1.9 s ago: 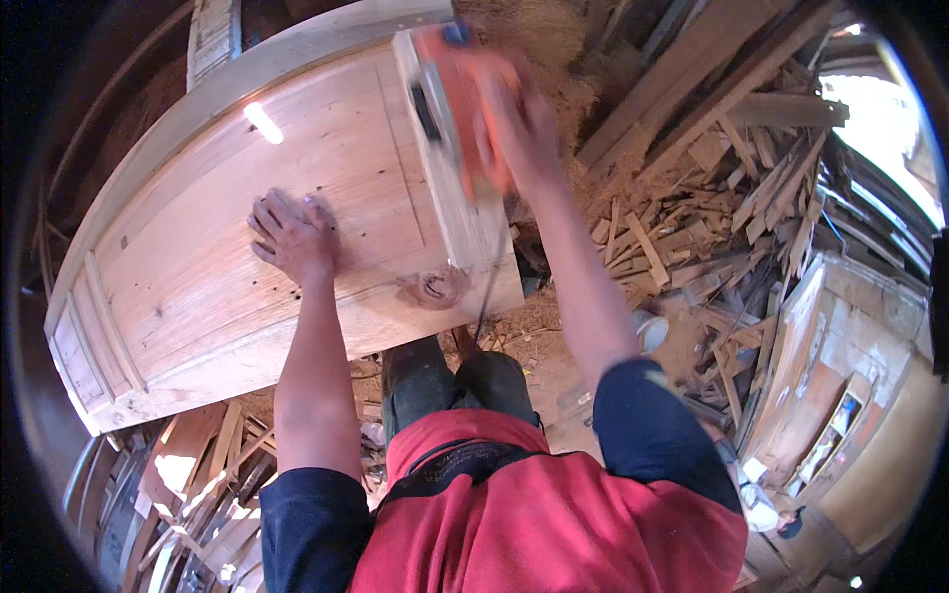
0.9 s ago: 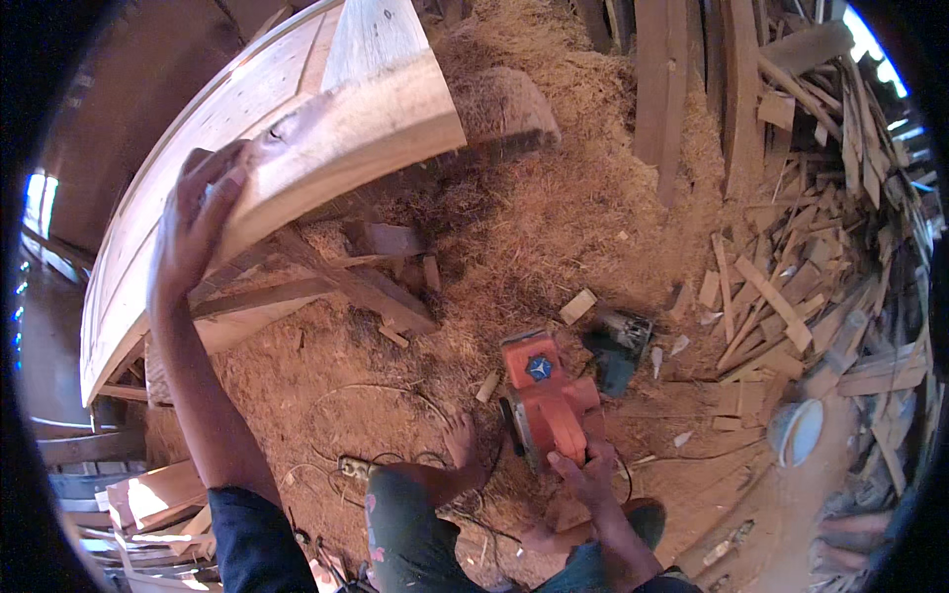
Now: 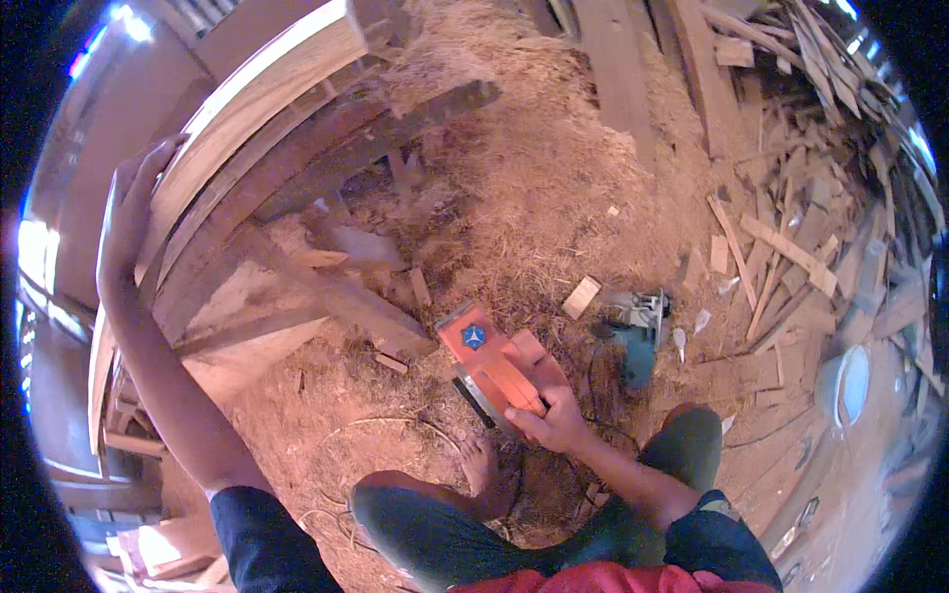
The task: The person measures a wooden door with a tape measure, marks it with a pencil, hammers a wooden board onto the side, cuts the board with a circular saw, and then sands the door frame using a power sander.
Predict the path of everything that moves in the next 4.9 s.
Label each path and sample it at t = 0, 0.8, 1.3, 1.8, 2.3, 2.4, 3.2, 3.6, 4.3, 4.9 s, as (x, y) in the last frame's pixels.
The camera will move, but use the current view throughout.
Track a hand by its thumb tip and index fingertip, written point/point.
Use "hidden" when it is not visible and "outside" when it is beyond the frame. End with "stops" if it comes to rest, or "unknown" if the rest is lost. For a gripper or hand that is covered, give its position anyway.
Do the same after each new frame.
orange electric hand planer: (500, 371) (516, 390) (550, 487) hidden (203, 590) (170, 565) hidden hidden (61, 357) (83, 394)
left hand: (162, 151)/(175, 138) (169, 153)/(184, 145) (196, 168)/(203, 157) outside (129, 442)/(142, 440) (124, 424)/(144, 428) (117, 432)/(136, 428) (122, 434)/(140, 433) (109, 332)/(107, 328) (107, 335)/(107, 332)
right hand: (510, 410)/(513, 404) (516, 437)/(526, 427) (576, 565)/(588, 571) unknown

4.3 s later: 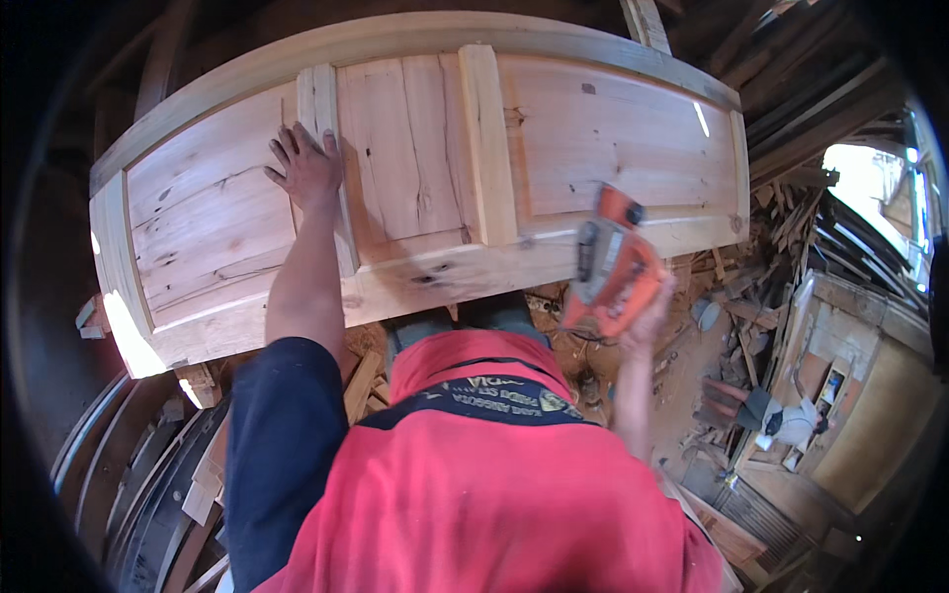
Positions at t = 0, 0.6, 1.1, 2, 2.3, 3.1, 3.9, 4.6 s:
orange electric hand planer: (611, 264) (508, 284) (490, 143) (503, 285) (493, 169) (502, 195) (489, 123) (493, 126)
right hand: (669, 275)/(635, 259) (528, 315)/(510, 313) (507, 146)/(493, 165) (512, 319)/(504, 315) (504, 187)/(490, 201) (520, 212)/(504, 198) (500, 127)/(491, 148) (513, 113)/(490, 126)

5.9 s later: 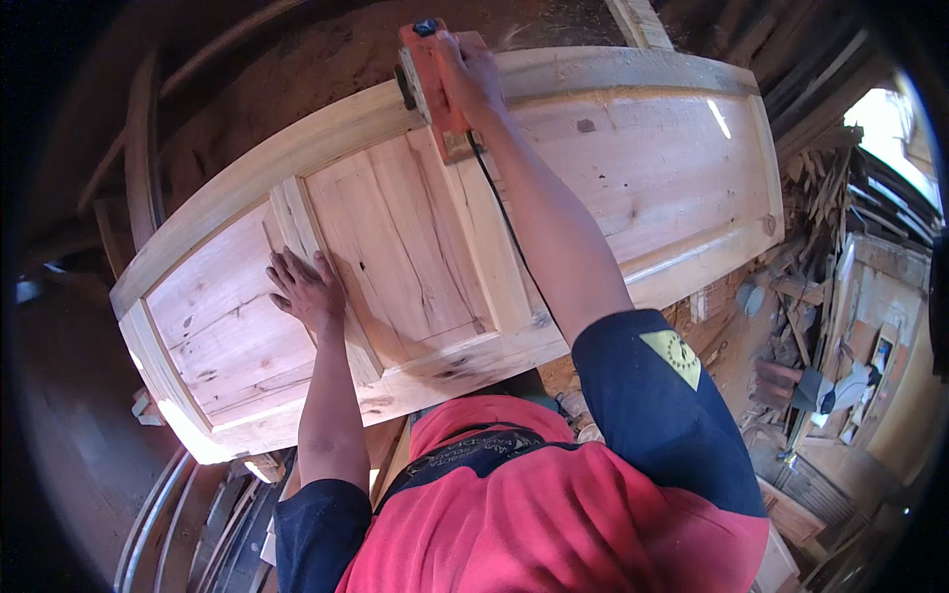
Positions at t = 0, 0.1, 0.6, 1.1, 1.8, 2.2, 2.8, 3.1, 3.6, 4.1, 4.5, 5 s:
orange electric hand planer: (440, 82) (445, 74) (537, 380) (518, 309) (452, 123) (438, 65) (557, 404) (471, 422) (383, 430) (319, 325) (262, 198) (380, 422)
right hand: (444, 35)/(441, 44) (448, 28)/(448, 42) (553, 415)/(543, 401) (535, 337)/(524, 345) (459, 89)/(450, 113) (435, 25)/(439, 46) (573, 423)/(559, 427) (489, 450)/(484, 446) (390, 461)/(395, 452) (323, 337)/(330, 342) (252, 160)/(266, 184) (392, 456)/(393, 443)

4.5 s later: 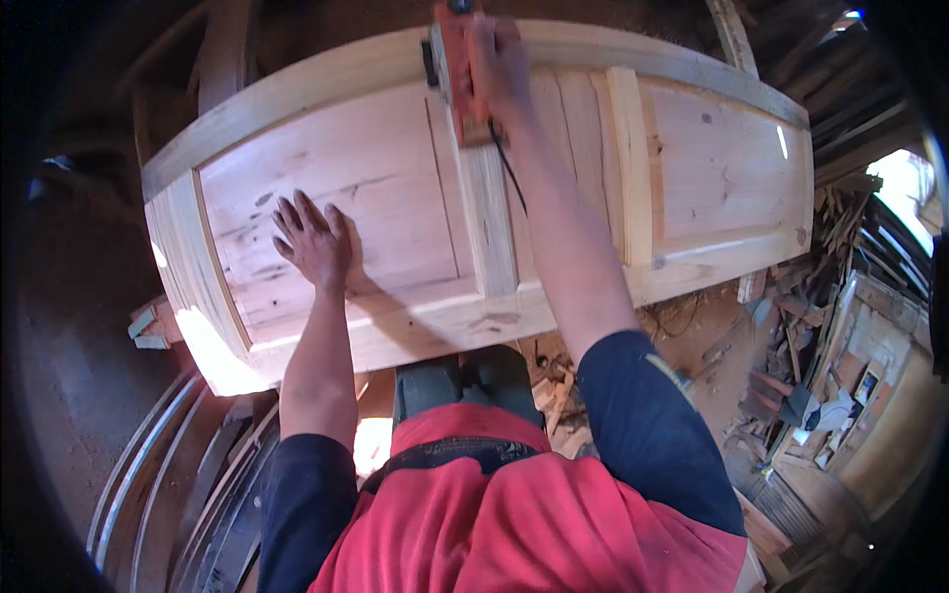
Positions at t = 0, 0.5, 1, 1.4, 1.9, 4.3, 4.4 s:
orange electric hand planer: (466, 67) (509, 341) (487, 189) (483, 44) (516, 352) (516, 344) (514, 339)
right hand: (481, 25)/(470, 57) (525, 377)/(514, 366) (507, 192)/(489, 210) outside/(483, 23) (533, 388)/(520, 375) (529, 387)/(518, 385) (528, 383)/(518, 383)

